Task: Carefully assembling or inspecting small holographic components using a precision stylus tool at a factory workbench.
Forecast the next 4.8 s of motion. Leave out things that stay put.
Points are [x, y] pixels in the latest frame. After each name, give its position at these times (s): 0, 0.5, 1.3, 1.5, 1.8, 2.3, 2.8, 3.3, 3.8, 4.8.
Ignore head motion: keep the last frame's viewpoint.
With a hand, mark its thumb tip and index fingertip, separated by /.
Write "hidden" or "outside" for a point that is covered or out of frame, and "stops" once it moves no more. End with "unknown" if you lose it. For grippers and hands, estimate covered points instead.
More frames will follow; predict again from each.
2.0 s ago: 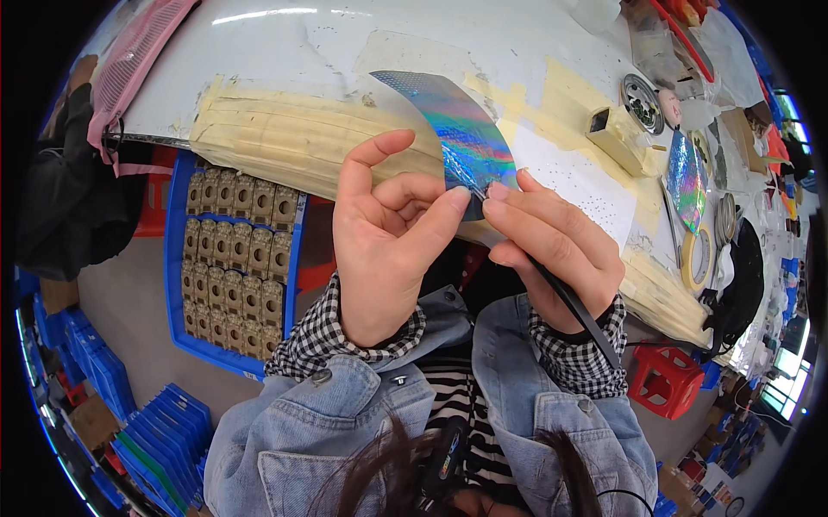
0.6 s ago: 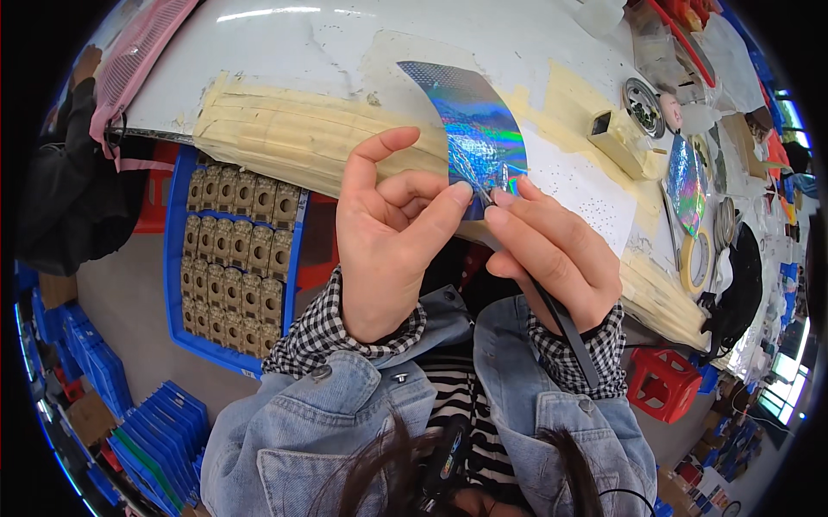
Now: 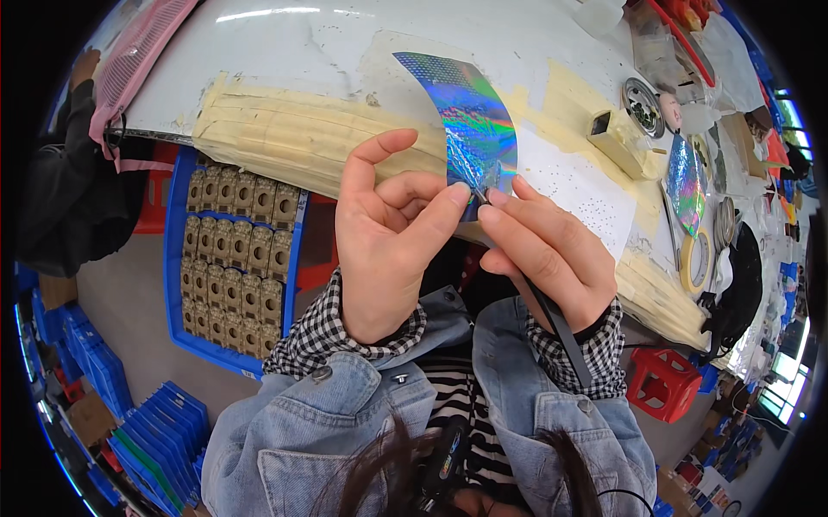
holographic sticker sheet: [474, 124] [476, 123] [477, 145] [482, 148] [479, 148] [461, 145] [455, 128] [428, 112] [442, 110] [490, 118]
black tweezers: [536, 291] [535, 293] [585, 287] [578, 287] [585, 285] [651, 302] [699, 329] [673, 318] [668, 312] [693, 298]
left hand: [458, 194]/[412, 134] [459, 193]/[410, 135] [435, 181]/[390, 132] [435, 181]/[391, 132] [433, 180]/[390, 131] [412, 176]/[381, 131] [410, 160]/[376, 121] [392, 146]/[355, 115] [408, 142]/[366, 103] [464, 168]/[403, 95]
right hand: [476, 256]/[486, 211] [477, 258]/[487, 213] [550, 250]/[559, 219] [547, 250]/[554, 217] [549, 254]/[562, 217] [610, 262]/[639, 232] [693, 299]/[709, 288] [682, 284]/[694, 287] [686, 280]/[693, 282] [682, 339]/[679, 278]

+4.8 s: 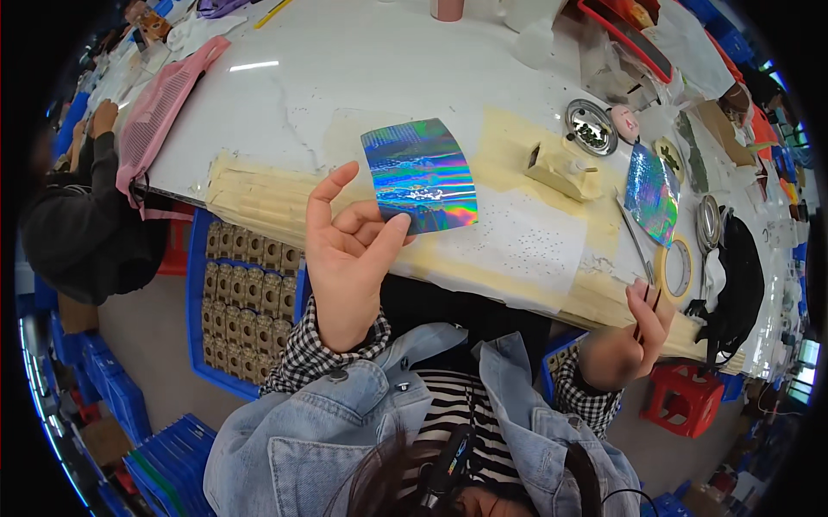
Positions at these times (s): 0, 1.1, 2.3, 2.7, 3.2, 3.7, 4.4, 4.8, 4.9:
holographic sticker sheet: [422, 176] [425, 195] [424, 192] [430, 182] [428, 194] [430, 191] [423, 181] stops
black tweezers: [646, 308] [474, 313] [470, 319] [470, 318] [470, 319] [472, 314] stops
left hand: [401, 222]/[353, 167] [408, 231]/[378, 179] [404, 229]/[379, 182] [405, 229]/[378, 183] [404, 227]/[379, 184] [399, 218]/[372, 174] [411, 232]/[381, 182] stops
right hand: [633, 350]/[633, 289] [427, 316]/[429, 261] [423, 315]/[426, 263] [422, 312]/[424, 259] [423, 314]/[425, 260] [425, 318]/[428, 261] [423, 308]/[428, 255] stops

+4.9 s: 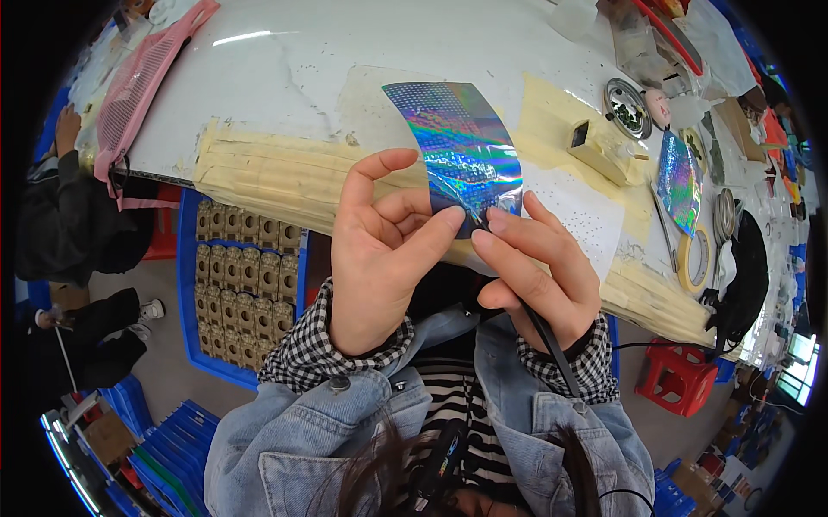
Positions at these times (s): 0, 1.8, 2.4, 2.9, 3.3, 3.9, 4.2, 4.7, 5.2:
holographic sticker sheet: [463, 149] hidden [473, 169] [466, 170] [467, 170] [476, 173] [475, 170] [467, 165] [461, 155]
black tweezers: [525, 305] [522, 311] [563, 321] [549, 317] [564, 320] [528, 315] [520, 314] [524, 308] [530, 309]
right hand: [470, 298]/[477, 239] [466, 305]/[473, 243] [522, 302]/[535, 257] [517, 293]/[527, 253] [522, 299]/[539, 253] [476, 300]/[485, 241] [471, 295]/[477, 239] [472, 295]/[482, 234] [471, 295]/[483, 234]

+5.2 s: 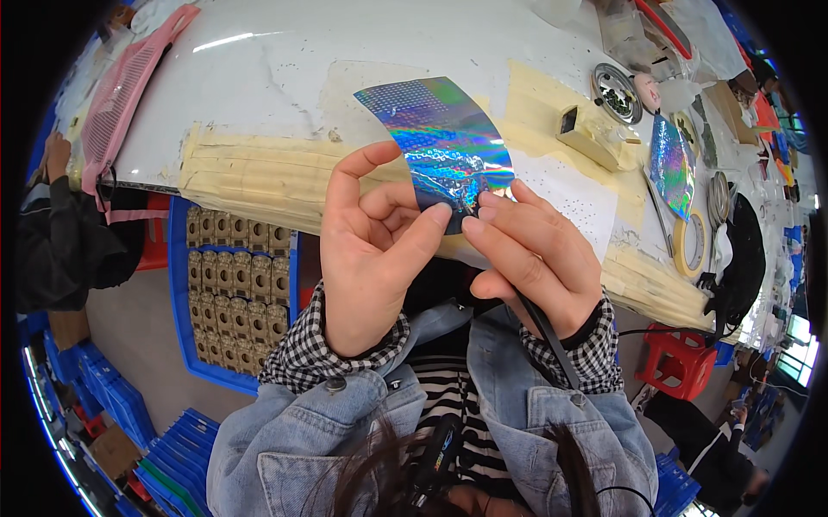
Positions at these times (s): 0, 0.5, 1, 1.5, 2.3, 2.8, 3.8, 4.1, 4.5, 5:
holographic sticker sheet: [446, 145] [447, 144] [446, 144] [444, 146] [441, 149] [433, 149] [451, 159] [451, 159] [454, 161] [459, 164]
black tweezers: [525, 300] [529, 296] [528, 299] [528, 299] [524, 299] [516, 314] [551, 305] [552, 302] [551, 306] [581, 305]
left hand: [440, 207]/[392, 144] [439, 208]/[392, 144] [438, 207]/[391, 143] [437, 207]/[391, 144] [434, 206]/[390, 145] [413, 204]/[378, 144] [421, 198]/[378, 144] [421, 199]/[378, 144] [422, 197]/[380, 144] [433, 206]/[386, 147]
right hand: [464, 288]/[472, 225] [465, 288]/[473, 222] [464, 288]/[473, 225] [463, 288]/[472, 224] [464, 289]/[471, 227] [456, 297]/[469, 229] [519, 282]/[531, 243] [522, 281]/[532, 243] [524, 282]/[532, 252] [532, 294]/[543, 237]

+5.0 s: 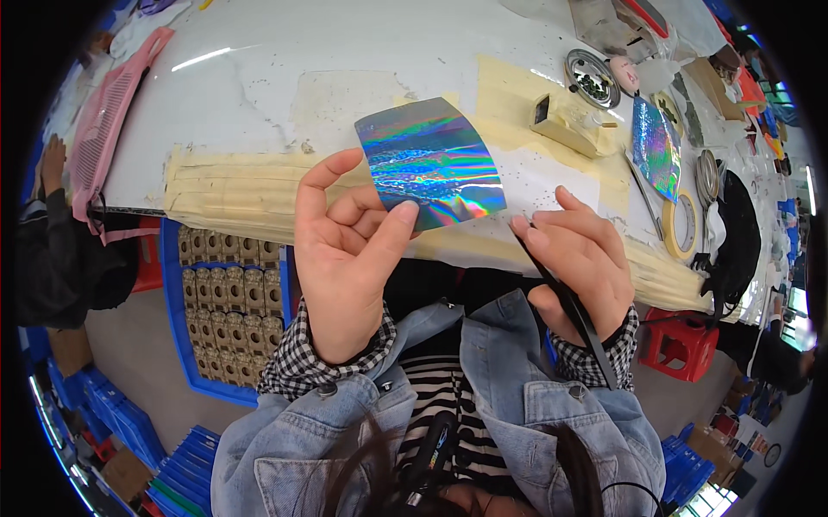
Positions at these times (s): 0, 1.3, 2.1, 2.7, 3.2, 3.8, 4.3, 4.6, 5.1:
holographic sticker sheet: [431, 164] [416, 151] [419, 152] [411, 151] [415, 149] [417, 151] [418, 163] stops
black tweezers: [564, 297] [509, 293] [514, 293] [509, 289] [503, 294] [509, 294] [542, 285] [536, 282] [565, 280]
left hand: [407, 209]/[358, 154] [416, 212]/[365, 153] [414, 211]/[361, 154] [412, 213]/[360, 154] [412, 211]/[363, 154] [411, 210]/[362, 153] [387, 205]/[347, 153] stops
right hand: [513, 290]/[520, 231] [449, 292]/[445, 225] [448, 291]/[446, 227] [447, 290]/[440, 223] [443, 286]/[438, 226] [446, 289]/[443, 229] [503, 264]/[508, 220] [503, 263]/[503, 219] [512, 270]/[522, 212]

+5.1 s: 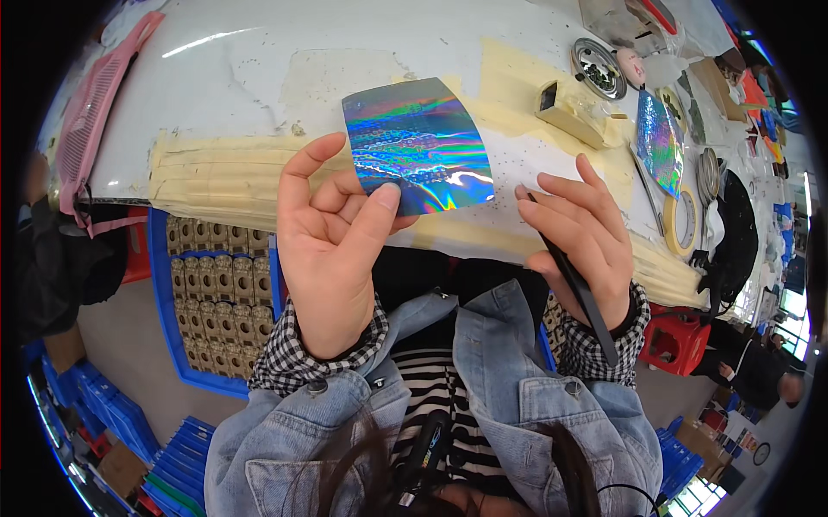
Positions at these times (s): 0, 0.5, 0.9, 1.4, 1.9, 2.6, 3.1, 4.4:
black tweezers: [569, 275] [517, 300] [506, 294] [508, 292] [515, 289] [499, 297] [499, 296] [560, 273]
left hand: [384, 191]/[342, 136] [409, 196]/[353, 129] [413, 201]/[359, 134] [411, 198]/[358, 136] [414, 200]/[358, 136] [408, 200]/[355, 137] [409, 201]/[356, 138] [401, 194]/[350, 138]
right hand: [513, 262]/[526, 201] [453, 300]/[451, 235] [442, 285]/[441, 224] [444, 281]/[444, 221] [446, 278]/[444, 216] [439, 286]/[436, 225] [440, 285]/[437, 223] [512, 255]/[521, 210]

